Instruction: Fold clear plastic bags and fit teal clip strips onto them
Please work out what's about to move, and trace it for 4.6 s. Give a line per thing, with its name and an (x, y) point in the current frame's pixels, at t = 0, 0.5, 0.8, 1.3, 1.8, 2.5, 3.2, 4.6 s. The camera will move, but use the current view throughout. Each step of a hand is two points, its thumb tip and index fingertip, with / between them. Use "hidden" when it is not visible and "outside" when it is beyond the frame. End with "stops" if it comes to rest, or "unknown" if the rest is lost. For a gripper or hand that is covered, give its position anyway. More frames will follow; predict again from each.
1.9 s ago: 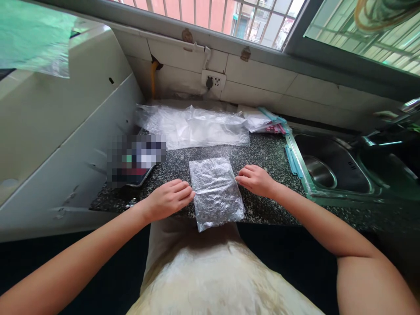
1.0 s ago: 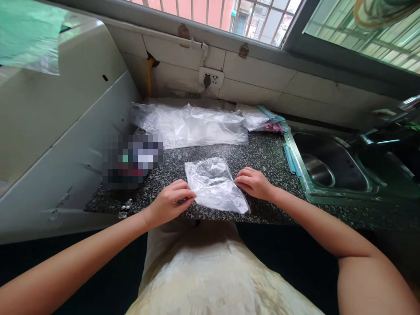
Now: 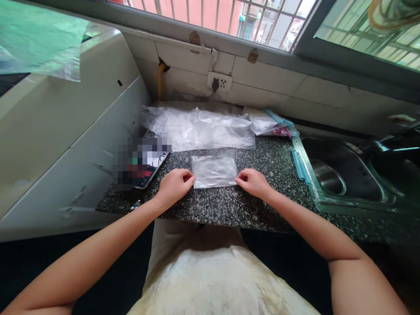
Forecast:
left hand: (194, 177)/(192, 182) (198, 185)/(198, 183) (198, 185)/(196, 186) (198, 183)/(196, 188) (200, 178)/(200, 182) (192, 174)/(193, 177) (197, 172)/(199, 174) (198, 174)/(200, 176)
right hand: (236, 178)/(240, 183) (236, 177)/(239, 178) (231, 186)/(232, 183) (239, 181)/(240, 185) (226, 183)/(226, 176) (234, 173)/(234, 176) (238, 167)/(238, 170) (234, 171)/(233, 174)

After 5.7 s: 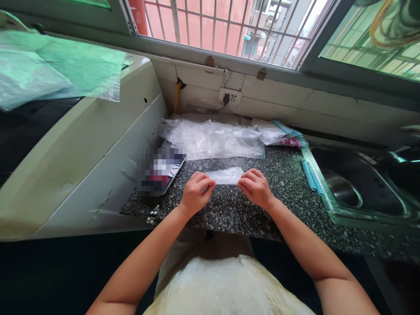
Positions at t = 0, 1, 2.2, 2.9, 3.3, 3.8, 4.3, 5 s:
right hand: (238, 183)/(238, 185) (233, 185)/(234, 187) (229, 186)/(229, 188) (233, 186)/(231, 189) (228, 188)/(228, 188) (230, 186)/(229, 190) (237, 182)/(237, 186) (234, 185)/(234, 186)

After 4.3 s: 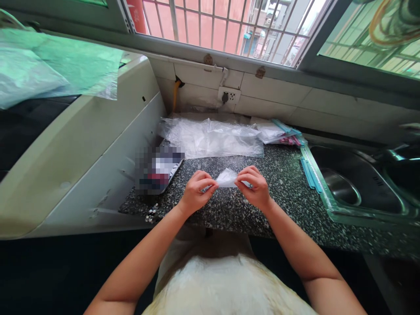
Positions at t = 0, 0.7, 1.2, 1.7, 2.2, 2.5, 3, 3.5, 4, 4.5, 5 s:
small clear plastic bag: (226, 179) (225, 179) (233, 178) (240, 171) (240, 173) (240, 172) (238, 172) (238, 173) stops
left hand: (217, 184)/(218, 186) (219, 186)/(219, 188) (225, 177)/(225, 179) (233, 163)/(230, 167) (236, 167)/(233, 172) (234, 165)/(228, 173) (233, 165)/(228, 172) (235, 166)/(229, 173) (237, 170)/(231, 173) stops
right hand: (236, 180)/(235, 184) (233, 183)/(233, 184) (244, 175)/(243, 179) (253, 169)/(252, 169) (249, 171)/(250, 175) (251, 170)/(252, 175) (249, 172)/(249, 173) (249, 172)/(250, 176) (252, 172)/(253, 175) (254, 169)/(255, 174) (236, 165)/(239, 168)

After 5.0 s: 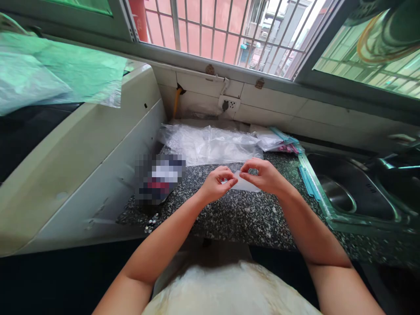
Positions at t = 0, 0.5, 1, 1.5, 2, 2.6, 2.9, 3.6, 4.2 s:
small clear plastic bag: (244, 182) (243, 178) (247, 177) (247, 177) (249, 177) (252, 173) (253, 172) (256, 169) (256, 170)
right hand: (238, 174)/(241, 177) (239, 170)/(241, 174) (246, 164)/(248, 168) (246, 164)/(248, 168) (254, 159)/(255, 163) (259, 155)/(259, 159) (261, 154)/(261, 158) (266, 151)/(266, 155) (268, 151)/(268, 156)

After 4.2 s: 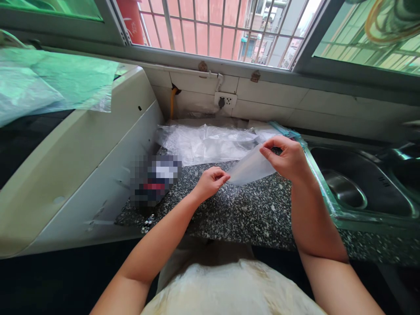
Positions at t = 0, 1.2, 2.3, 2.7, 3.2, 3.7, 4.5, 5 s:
small clear plastic bag: (251, 167) (239, 170) (236, 176) (238, 178) (241, 177) (236, 175) stops
left hand: (229, 176)/(226, 182) (231, 177)/(229, 169) (233, 181)/(231, 172) (232, 181)/(231, 184) (232, 181)/(230, 184) (230, 178)/(228, 180) (231, 180)/(231, 177) (231, 181)/(232, 178)
right hand: (261, 148)/(262, 152) (246, 159)/(248, 165) (237, 168)/(239, 173) (235, 169)/(238, 174) (238, 166)/(240, 169) (246, 166)/(249, 171) (246, 164)/(247, 168) (304, 164)/(308, 166)

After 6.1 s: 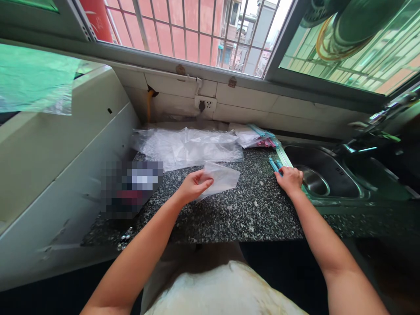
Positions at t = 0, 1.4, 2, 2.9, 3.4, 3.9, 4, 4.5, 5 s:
small clear plastic bag: (220, 179) (211, 182) stops
teal clip strip: (276, 169) (215, 175) (219, 178) stops
left hand: (215, 182)/(214, 179) (211, 184)/(209, 187) (204, 169)/(212, 183) (203, 166)/(210, 188) (205, 166)/(210, 186) (203, 165)/(212, 182) (202, 165)/(212, 181) (204, 165)/(211, 182) (207, 165)/(207, 182)
right hand: (276, 172)/(279, 171) (223, 180)/(224, 179) (224, 181)/(226, 180) (223, 187)/(228, 188) (224, 187)/(228, 188) (224, 187)/(227, 187) stops

